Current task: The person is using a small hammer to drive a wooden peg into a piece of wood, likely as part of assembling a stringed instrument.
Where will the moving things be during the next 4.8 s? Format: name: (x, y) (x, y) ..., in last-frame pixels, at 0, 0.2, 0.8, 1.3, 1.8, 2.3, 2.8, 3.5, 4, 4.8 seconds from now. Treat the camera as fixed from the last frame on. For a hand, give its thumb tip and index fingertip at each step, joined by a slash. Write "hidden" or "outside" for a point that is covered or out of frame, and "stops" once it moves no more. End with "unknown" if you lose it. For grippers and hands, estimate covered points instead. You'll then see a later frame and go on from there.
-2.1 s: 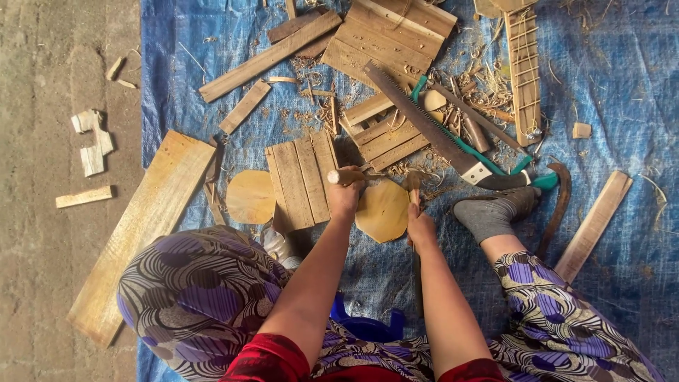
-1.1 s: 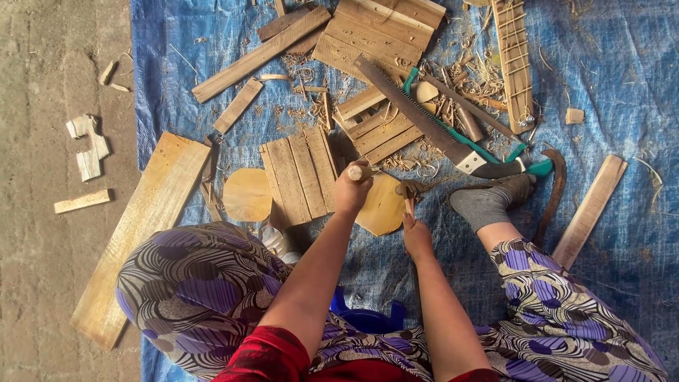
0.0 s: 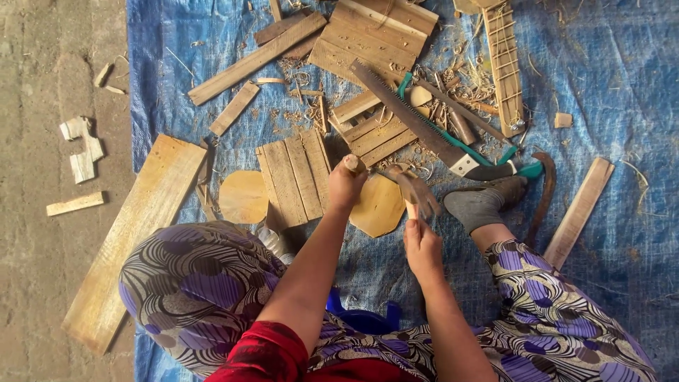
claw hammer: (414, 209) (420, 207) (419, 206) (419, 206) (402, 209) (401, 213) (402, 212) (418, 226) (424, 205) (423, 210)
chisel with round wooden handle: (354, 166) (356, 164) (361, 170) (365, 173) (370, 176) (366, 175) (367, 173) (373, 172) (357, 162) (374, 172)
left hand: (367, 174)/(358, 170) (369, 177)/(360, 172) (370, 182)/(365, 170) (373, 185)/(368, 170) (373, 188)/(367, 168) (369, 186)/(365, 170) (369, 186)/(366, 170) (373, 184)/(369, 164) (362, 171)/(356, 163) (374, 185)/(372, 167)
right hand: (410, 219)/(405, 238) (418, 217)/(411, 240) (420, 215)/(411, 238) (417, 218)/(408, 241) (397, 220)/(398, 230) (398, 224)/(397, 241) (399, 223)/(395, 226) (403, 234)/(401, 235) (426, 218)/(412, 243) (424, 223)/(411, 244)

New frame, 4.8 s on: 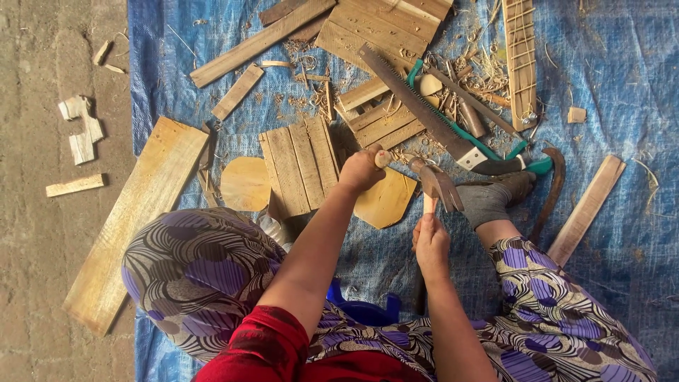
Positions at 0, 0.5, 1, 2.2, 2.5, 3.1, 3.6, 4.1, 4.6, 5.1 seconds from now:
claw hammer: (431, 199) (415, 202) (413, 204) (423, 209) (412, 201) (415, 199) (433, 195) (430, 195) (428, 197) (444, 210)
chisel with round wooden handle: (381, 160) (382, 165) (381, 162) (379, 167) (378, 167) (375, 164) (367, 150) (372, 155) stops
left hand: (380, 173)/(380, 155) (383, 176)/(380, 160) (382, 175)/(379, 158) (378, 179)/(376, 162) (377, 178)/(375, 162) (373, 177)/(373, 158) (371, 168)/(362, 151) (376, 172)/(367, 155) stops
right hand: (431, 213)/(417, 234) (408, 214)/(410, 224) (408, 214)/(408, 218) (414, 214)/(410, 211) (409, 209)/(401, 231) (409, 211)/(409, 230) (433, 209)/(419, 232) (430, 210)/(418, 230) (428, 212)/(417, 233) (439, 217)/(424, 239)

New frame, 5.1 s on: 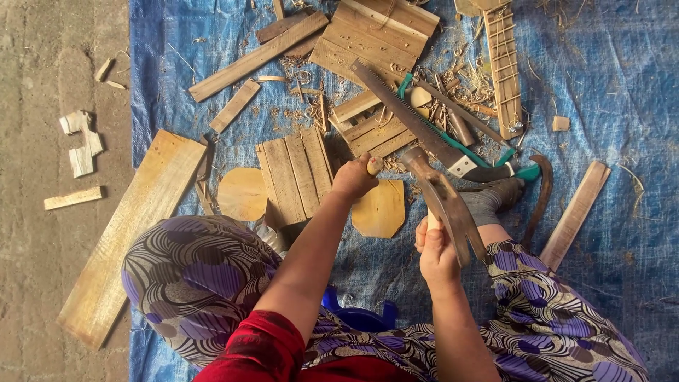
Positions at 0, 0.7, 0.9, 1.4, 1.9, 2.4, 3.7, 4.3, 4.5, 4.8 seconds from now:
claw hammer: (438, 214) (434, 217) (412, 201) (411, 206) (407, 221) (411, 221) (422, 225) (403, 211) (420, 210) (409, 224)
chisel with round wooden handle: (373, 167) (374, 169) (374, 171) (372, 173) (357, 161) (357, 164) (374, 177) (373, 177) (365, 169) (348, 158)
left hand: (374, 181)/(368, 165) (373, 182)/(368, 166) (373, 182)/(367, 167) (373, 183)/(368, 167) (365, 177)/(355, 162) (365, 181)/(356, 163) (373, 190)/(367, 175) (372, 190)/(366, 175) (370, 186)/(363, 166) (360, 173)/(352, 166)
right hand: (433, 221)/(420, 243) (426, 231)/(411, 243) (404, 211)/(403, 228) (410, 216)/(400, 239) (414, 225)/(414, 245) (416, 227)/(415, 245) (409, 232)/(411, 192) (402, 226)/(399, 218) (417, 219)/(418, 236) (412, 231)/(412, 246)

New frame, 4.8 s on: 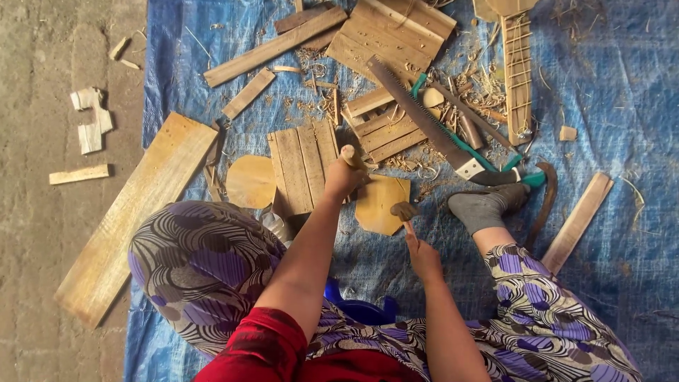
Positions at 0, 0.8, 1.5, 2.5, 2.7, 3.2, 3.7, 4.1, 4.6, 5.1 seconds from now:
claw hammer: (408, 225) (405, 229) (402, 228) (473, 241) (447, 263) (436, 257) (438, 255) (433, 243) (427, 240) (426, 240)
chisel with round wooden handle: (351, 157) (358, 156) (361, 163) (378, 178) (380, 181) stops
left hand: (363, 172)/(355, 165) (369, 167)/(359, 157) (373, 172)/(360, 163) (384, 188)/(374, 179) (385, 192)/(372, 180) (386, 198)/(374, 186) stops
right hand: (411, 232)/(410, 248) (407, 237)/(411, 247) (406, 236)/(409, 246) (455, 234)/(436, 265) (427, 254)/(415, 272) (415, 247)/(414, 270) (413, 250)/(415, 259) (416, 235)/(425, 217) (404, 241)/(411, 236) (402, 236)/(406, 232)

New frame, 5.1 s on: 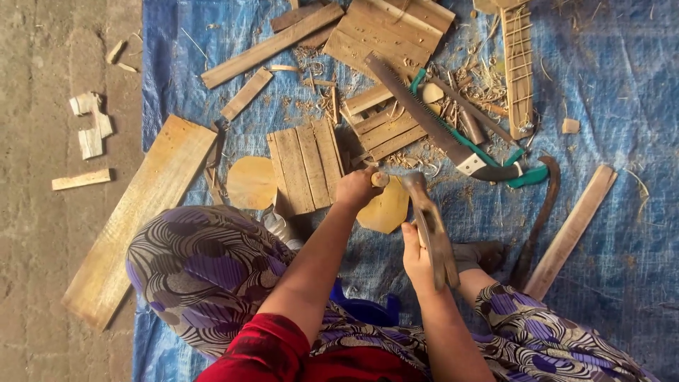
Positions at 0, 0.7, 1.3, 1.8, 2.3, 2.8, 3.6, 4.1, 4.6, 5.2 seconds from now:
claw hammer: (426, 231) (398, 226) (430, 224) (428, 226) (427, 225) (427, 220) (425, 229) (406, 226) (415, 219) (410, 218)
chisel with round wooden handle: (378, 178) (373, 186) (385, 211) (362, 172) (352, 167) (358, 172) (368, 179) stops
left hand: (381, 192)/(373, 176) (376, 198)/(367, 183) (380, 206)/(380, 205) (375, 185)/(364, 183) (365, 178)/(355, 182) (369, 183)/(357, 183) (376, 191)/(363, 177) (374, 191)/(362, 177) (372, 189)/(356, 183) (371, 190)/(357, 181)
right hand: (402, 227)/(407, 223) (388, 225)/(390, 224) (422, 227)/(417, 236) (419, 230)/(418, 235) (418, 229)/(418, 233) (417, 224)/(417, 231) (429, 219)/(403, 249) (396, 222)/(389, 195) (415, 209)/(390, 233) (406, 221)/(395, 193)

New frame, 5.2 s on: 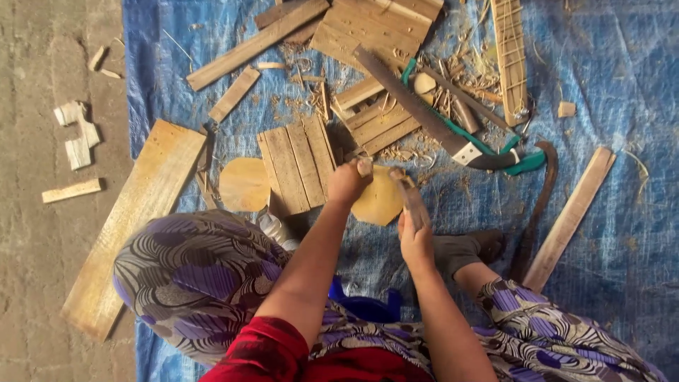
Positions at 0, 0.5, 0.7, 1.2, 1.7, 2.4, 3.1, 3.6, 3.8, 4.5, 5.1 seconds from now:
claw hammer: (412, 206) (406, 221) (404, 221) (437, 201) (433, 209) (429, 225) (422, 203) (425, 201) (424, 201) (396, 197) (397, 198)
chisel with round wooden handle: (364, 167) (367, 157) (372, 160) (377, 163) (375, 164) (379, 163) (353, 150) (358, 154) (360, 155) (370, 165) (371, 166)
left hand: (372, 178)/(358, 169) (380, 169)/(367, 162) (382, 171)/(372, 157) (383, 173)/(375, 159) (382, 175)/(373, 161) (386, 175)/(376, 160) (362, 161)/(355, 161) (367, 167)/(358, 163) (368, 170)/(359, 162) (375, 176)/(366, 162) (379, 179)/(367, 165)
right hand: (407, 209)/(396, 181) (407, 218)/(406, 238) (407, 219)/(404, 237) (428, 201)/(417, 231) (417, 215)/(408, 220) (425, 209)/(418, 177) (423, 205)/(412, 225) (427, 204)/(414, 221) (426, 203)/(413, 221) (395, 194)/(388, 214) (392, 208)/(392, 219)

